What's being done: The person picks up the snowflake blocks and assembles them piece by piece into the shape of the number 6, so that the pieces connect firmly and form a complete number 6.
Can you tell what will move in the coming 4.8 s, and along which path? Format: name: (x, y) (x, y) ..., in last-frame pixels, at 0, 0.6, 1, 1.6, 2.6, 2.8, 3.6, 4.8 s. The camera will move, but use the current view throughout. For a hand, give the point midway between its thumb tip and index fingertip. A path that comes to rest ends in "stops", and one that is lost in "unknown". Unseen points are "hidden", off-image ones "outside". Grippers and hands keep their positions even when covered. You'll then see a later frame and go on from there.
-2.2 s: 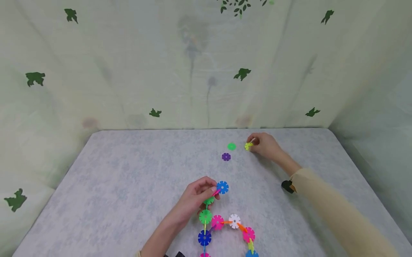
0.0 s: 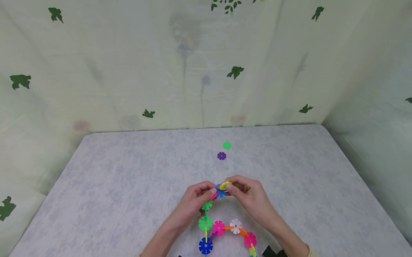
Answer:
yellow snowflake block: (225, 186) (228, 184) (226, 187) (221, 182) (214, 177) (214, 177) (215, 177) (222, 177)
green snowflake block: (227, 145) (227, 145) (227, 145) (227, 145) (228, 145) (228, 146) (235, 151) (235, 150)
left hand: (213, 191) (212, 191) (212, 193) (207, 189) (203, 180) (203, 180) (204, 180) (202, 186)
right hand: (218, 185) (223, 183) (220, 187) (224, 172) (221, 146) (223, 146) (230, 149) (209, 185)

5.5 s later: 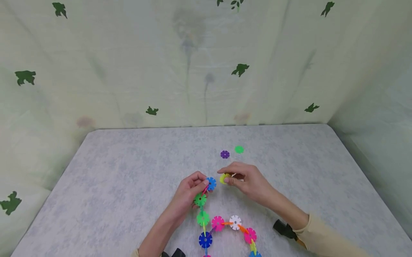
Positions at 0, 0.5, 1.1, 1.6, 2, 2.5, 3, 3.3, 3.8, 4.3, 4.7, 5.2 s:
yellow snowflake block: (225, 178) (220, 180) (218, 184) (219, 183) (219, 184) (219, 183) (220, 182) (221, 183) (220, 185) (219, 184) (218, 184) (214, 184)
green snowflake block: (239, 149) (239, 149) (239, 149) (239, 149) (239, 149) (240, 156) (237, 175) (233, 180) (228, 185) (227, 183) (226, 183) (223, 182)
purple snowflake block: (225, 154) (225, 154) (225, 154) (225, 154) (225, 154) (225, 154) (225, 154) (225, 154) (225, 154) (225, 154) (225, 156) (233, 164)
right hand: (216, 178) (216, 183) (213, 187) (223, 163) (233, 150) (234, 156) (230, 173) (226, 179) (222, 183) (226, 159) (219, 156) (228, 165)

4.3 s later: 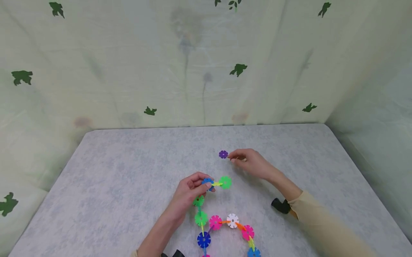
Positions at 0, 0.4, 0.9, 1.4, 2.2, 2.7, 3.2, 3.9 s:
green snowflake block: (225, 183) (225, 182) (221, 182) (221, 180) (223, 186) (222, 185) (220, 176) (223, 181)
purple snowflake block: (223, 154) (223, 156) (231, 163) (234, 177) (232, 184) (230, 182) (228, 173) (231, 179)
left hand: (206, 182) (207, 182) (208, 183) (209, 184) (210, 190) (210, 187) (201, 183) (201, 180)
right hand: (224, 159) (218, 156) (226, 165) (228, 179) (225, 187) (224, 185) (224, 204) (223, 215)

